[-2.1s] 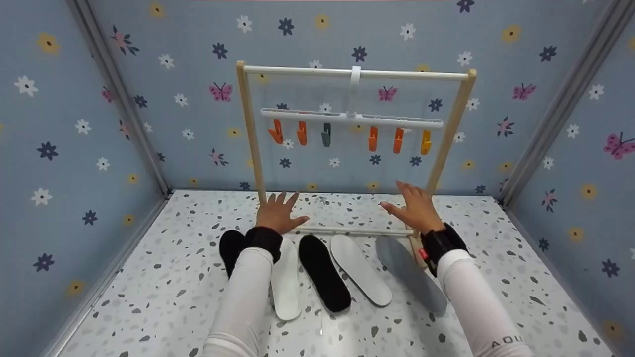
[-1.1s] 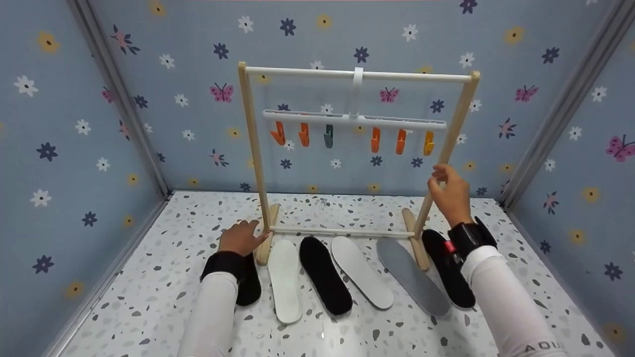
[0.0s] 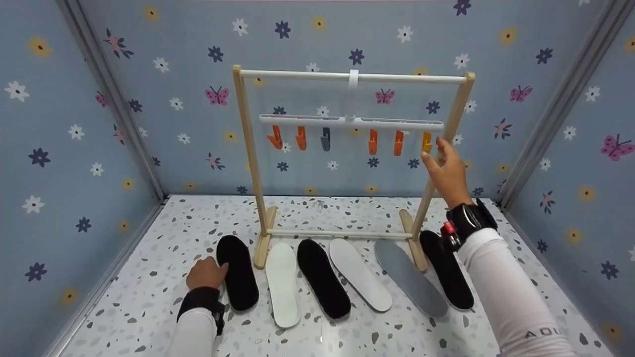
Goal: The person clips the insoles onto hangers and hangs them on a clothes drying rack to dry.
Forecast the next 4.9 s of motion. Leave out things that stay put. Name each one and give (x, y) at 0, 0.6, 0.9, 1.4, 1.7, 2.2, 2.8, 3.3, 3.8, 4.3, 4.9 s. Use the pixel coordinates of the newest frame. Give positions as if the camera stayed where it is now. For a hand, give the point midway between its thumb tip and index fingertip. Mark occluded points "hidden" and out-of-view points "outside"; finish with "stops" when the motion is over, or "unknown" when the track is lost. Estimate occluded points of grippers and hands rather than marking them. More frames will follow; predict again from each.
black insole: (237, 272) (243, 263) (244, 260) (253, 257) (254, 259) (255, 251) (267, 237) (289, 228) (322, 217) (352, 225) (375, 229)
left hand: (216, 264) (223, 261) (223, 261) (221, 257) (219, 259) (214, 250) (219, 238) (235, 230) (268, 222) (307, 222) (336, 221)

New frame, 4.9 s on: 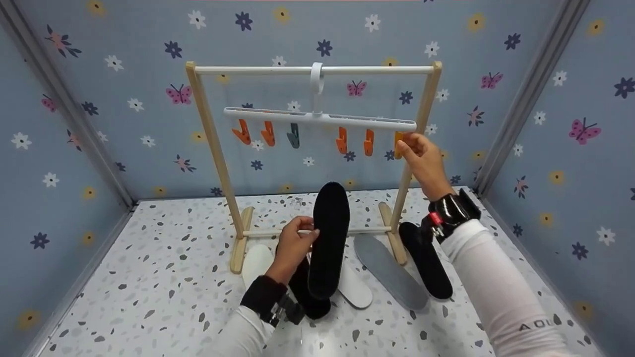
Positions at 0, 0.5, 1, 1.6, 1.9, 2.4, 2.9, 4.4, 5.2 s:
black insole: (329, 239) (347, 232) (363, 224) (374, 224) (376, 223) (377, 221) (382, 217) (380, 207) (371, 202)
left hand: (311, 221) (329, 213) (345, 208) (355, 209) (357, 208) (357, 206) (362, 202) (355, 208) (282, 240)

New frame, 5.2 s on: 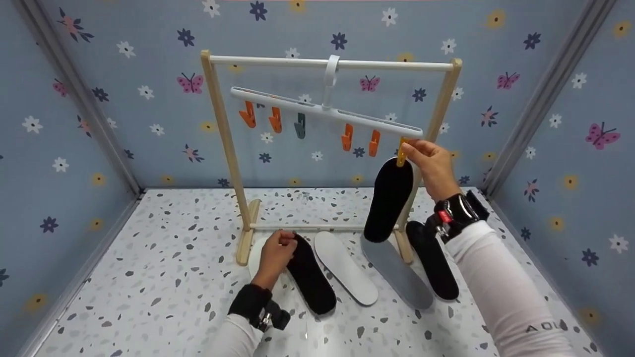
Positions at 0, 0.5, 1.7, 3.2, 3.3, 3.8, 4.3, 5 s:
off-white insole: (258, 264) (258, 264) (262, 289) (255, 286) (254, 286) (257, 285) (261, 284) (263, 279)
left hand: (289, 234) (244, 254) (244, 267) (243, 267) (243, 267) (241, 267) (247, 263) (246, 257)
right hand: (396, 142) (394, 143) (405, 139) (365, 135) (365, 134) stops

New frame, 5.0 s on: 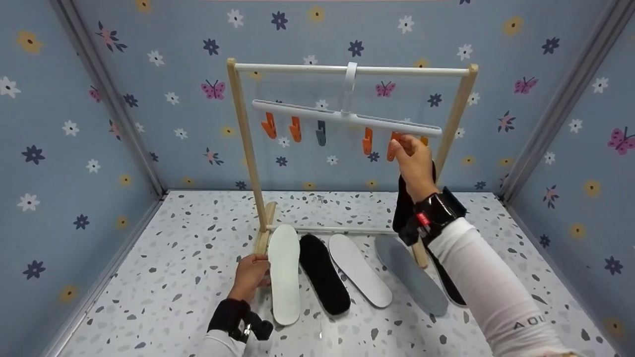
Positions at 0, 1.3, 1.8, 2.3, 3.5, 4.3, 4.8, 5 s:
off-white insole: (285, 274) (324, 246) (347, 234) (365, 223) (378, 210) (377, 208) stops
left hand: (264, 256) (304, 227) (326, 217) (344, 208) (356, 197) stops

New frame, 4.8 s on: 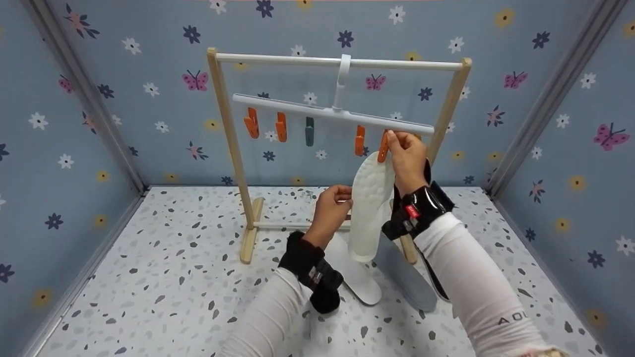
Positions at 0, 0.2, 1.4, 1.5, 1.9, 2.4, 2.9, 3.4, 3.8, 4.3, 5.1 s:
off-white insole: (370, 205) (370, 206) (369, 196) (363, 186) stops
black insole: (324, 297) (324, 297) (324, 297) (324, 297) (324, 297) (324, 297) (319, 288) (313, 290) (301, 286) (280, 273) (278, 256)
left hand: (346, 191) (346, 192) (339, 195) (336, 197) (307, 218) (276, 242) (282, 253) (284, 253) (284, 256) stops
right hand: (381, 130) (379, 131) (376, 133) (376, 134) (377, 134) (375, 134) (377, 137) (382, 150) (387, 155) (369, 144) (350, 132)

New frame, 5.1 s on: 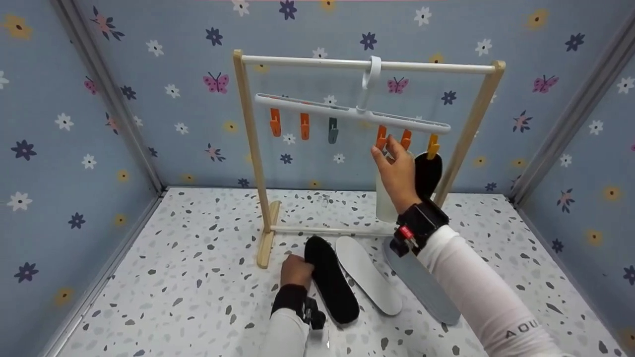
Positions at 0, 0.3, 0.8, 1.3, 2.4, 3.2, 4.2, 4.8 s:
black insole: (331, 279) (329, 278) (328, 281) (332, 281) (334, 275) (347, 252) (378, 218) (377, 207)
left hand: (298, 264) (298, 264) (299, 264) (303, 261) (297, 248) (310, 222) (341, 194) (340, 187)

